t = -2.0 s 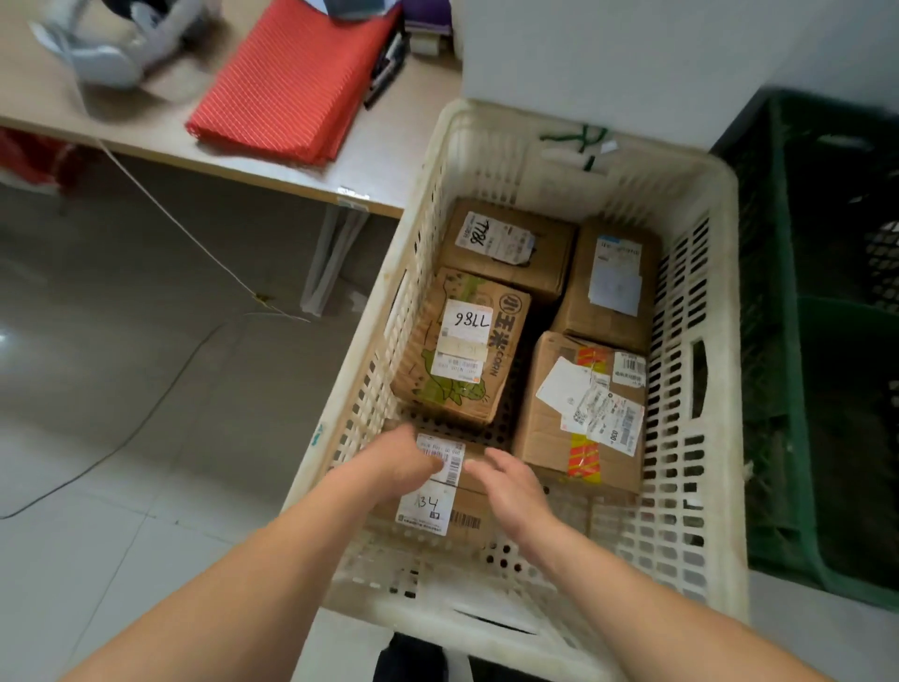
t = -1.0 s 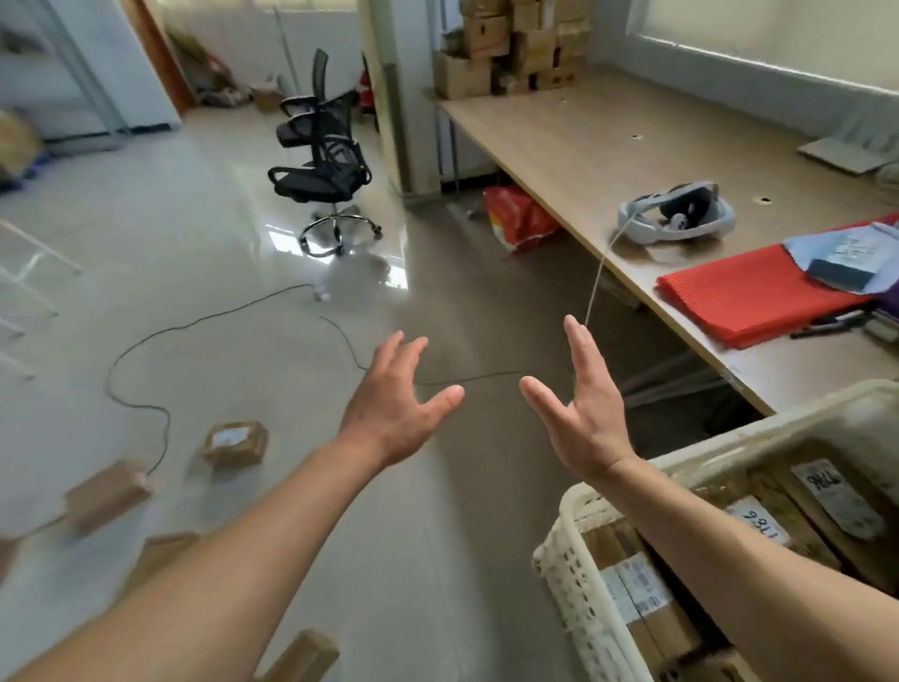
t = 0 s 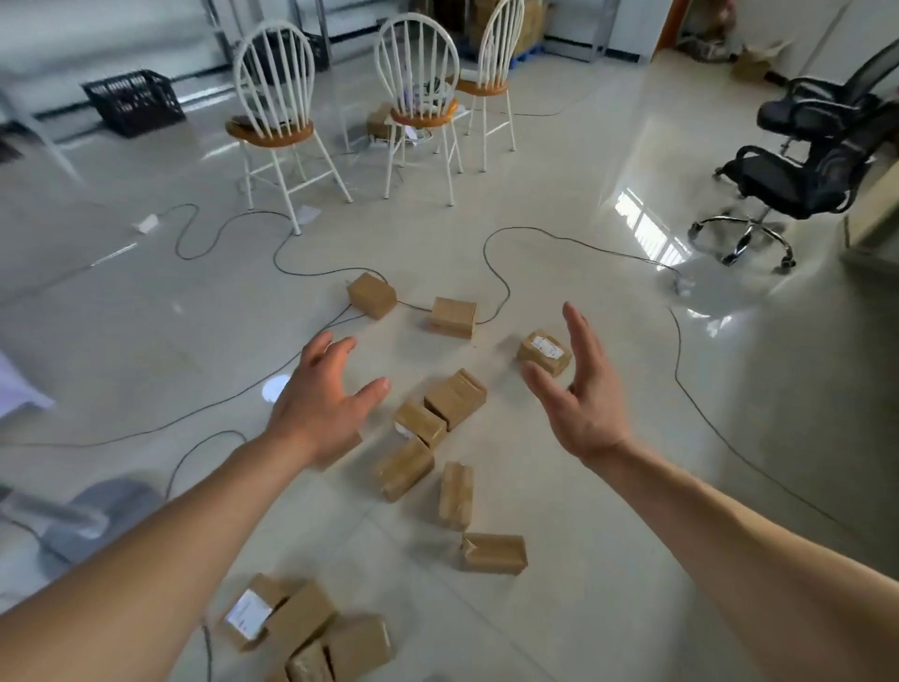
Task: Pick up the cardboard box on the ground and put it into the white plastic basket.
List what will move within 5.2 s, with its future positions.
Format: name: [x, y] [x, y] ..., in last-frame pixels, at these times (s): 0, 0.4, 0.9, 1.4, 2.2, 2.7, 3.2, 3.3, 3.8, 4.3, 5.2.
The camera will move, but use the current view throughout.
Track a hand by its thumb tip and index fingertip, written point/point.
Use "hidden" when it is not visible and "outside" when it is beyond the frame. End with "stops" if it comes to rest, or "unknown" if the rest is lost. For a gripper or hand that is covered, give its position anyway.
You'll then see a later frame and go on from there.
flat cardboard box with blue-marked label and black scribble: [494, 553] [494, 553] [494, 553] [494, 553] [482, 558] [481, 579] [526, 520] [543, 497] [796, 454] outside outside
left hand: [385, 376]/[351, 337] [313, 375]/[271, 354] [325, 357]/[285, 352] [410, 411]/[387, 406] [466, 516]/[470, 523] [463, 536]/[468, 542] [508, 464]/[513, 477] [530, 436]/[531, 453] [789, 355]/[792, 389] outside outside
right hand: [528, 362]/[563, 301] [429, 330]/[451, 288] [439, 289]/[449, 263] [477, 370]/[494, 353] [494, 519]/[495, 525] [508, 543]/[511, 550] [566, 493]/[562, 498] [594, 471]/[589, 477] outside outside unknown

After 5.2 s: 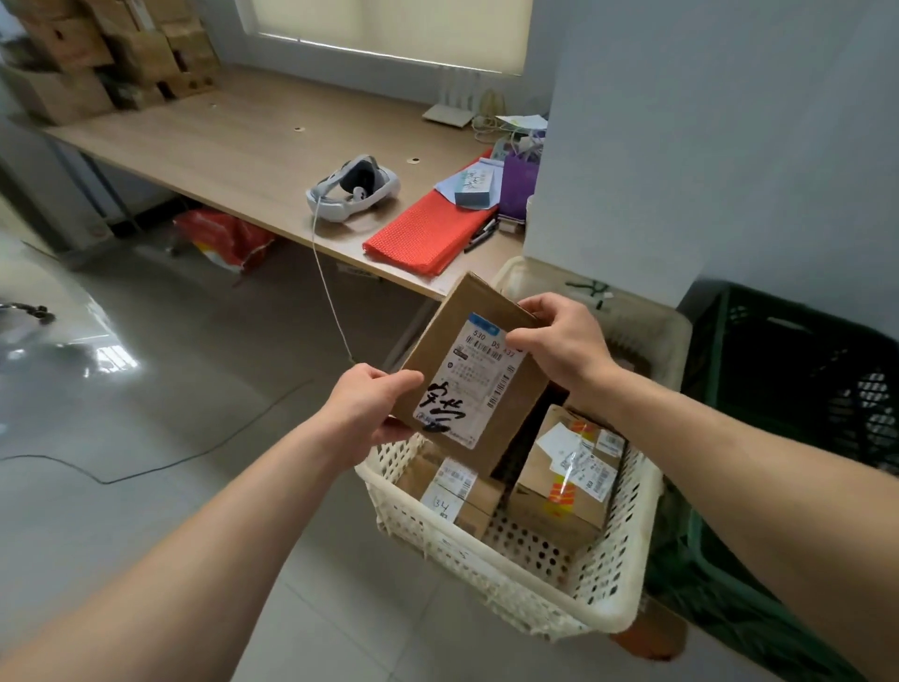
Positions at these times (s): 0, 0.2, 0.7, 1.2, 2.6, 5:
flat cardboard box with blue-marked label and black scribble: [475, 374] [495, 387] [536, 484] [537, 527] [483, 500] hidden
left hand: [419, 377]/[406, 387] [463, 377]/[451, 399] [507, 467]/[504, 453] [505, 511]/[510, 505] [446, 470]/[458, 467] unknown
right hand: [504, 337]/[509, 314] [513, 338]/[527, 323] [559, 440]/[582, 428] [571, 508]/[582, 483] [522, 509]/[530, 517] unknown

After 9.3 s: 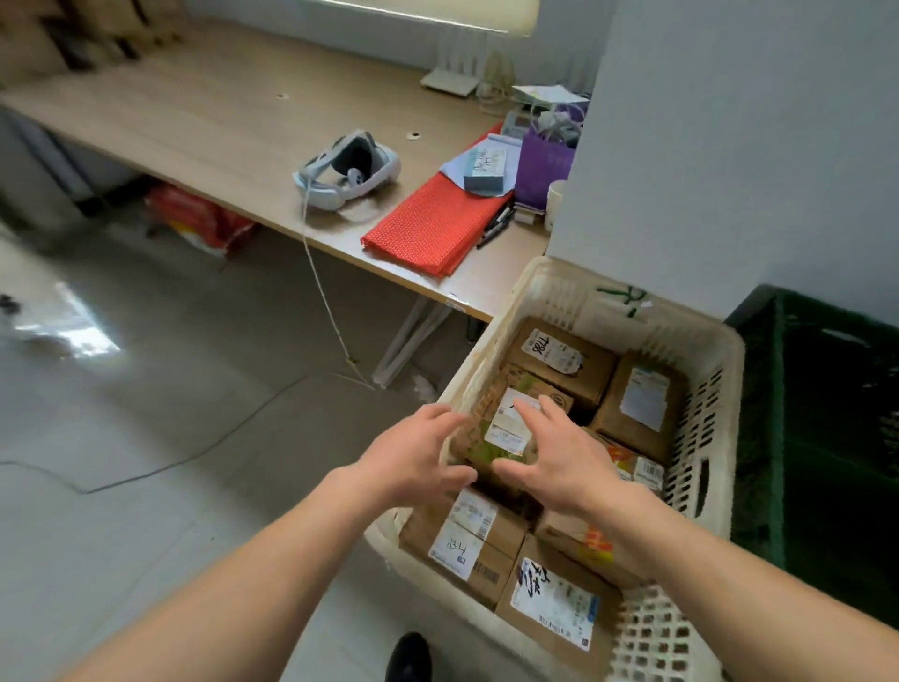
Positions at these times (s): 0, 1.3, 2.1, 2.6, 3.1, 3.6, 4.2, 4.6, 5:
right hand: [486, 456]/[512, 389] outside unknown

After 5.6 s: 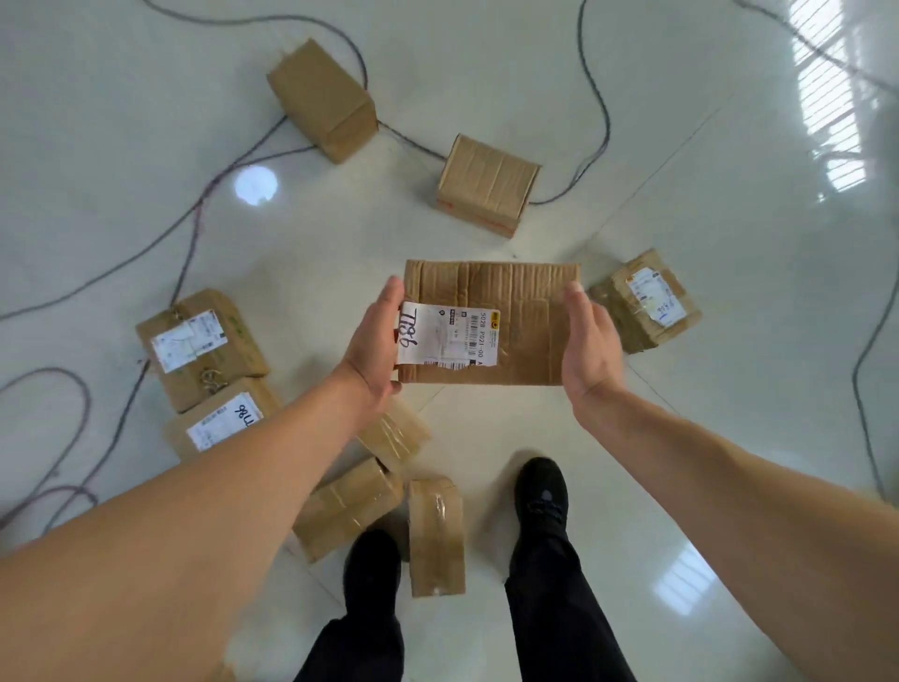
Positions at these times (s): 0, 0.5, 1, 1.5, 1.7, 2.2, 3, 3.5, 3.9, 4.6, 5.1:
creased cardboard box with yellow-marked 7786 label: [486, 322] outside hidden hidden hidden hidden hidden hidden hidden hidden hidden

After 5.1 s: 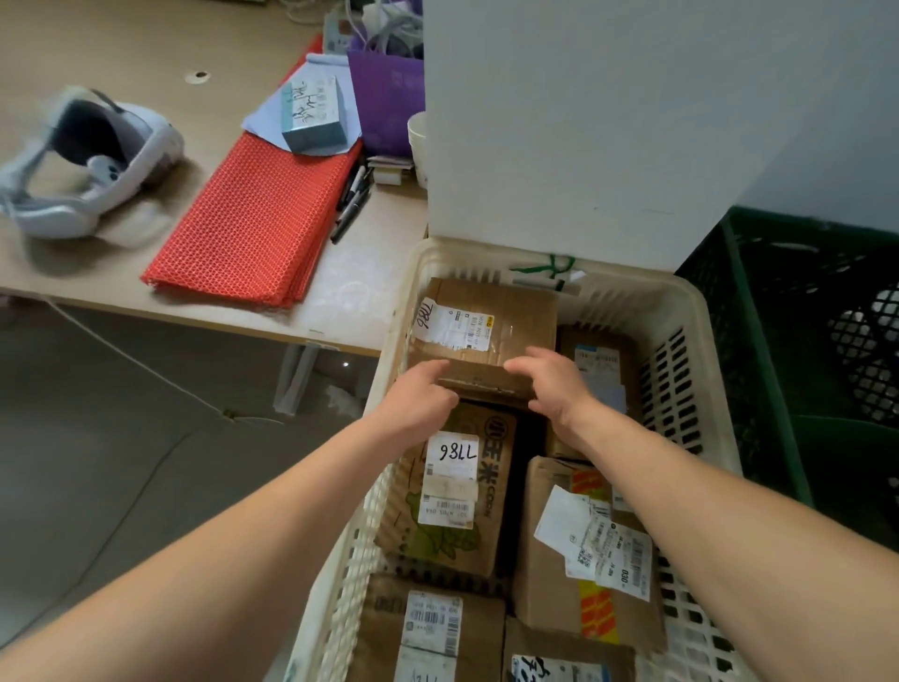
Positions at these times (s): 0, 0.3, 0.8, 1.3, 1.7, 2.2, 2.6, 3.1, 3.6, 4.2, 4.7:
left hand: [446, 399]/[445, 360] [443, 393]/[430, 351] [375, 519]/[280, 405] unknown
right hand: [502, 360]/[524, 345] [502, 350]/[539, 319] [361, 469]/[395, 319] unknown

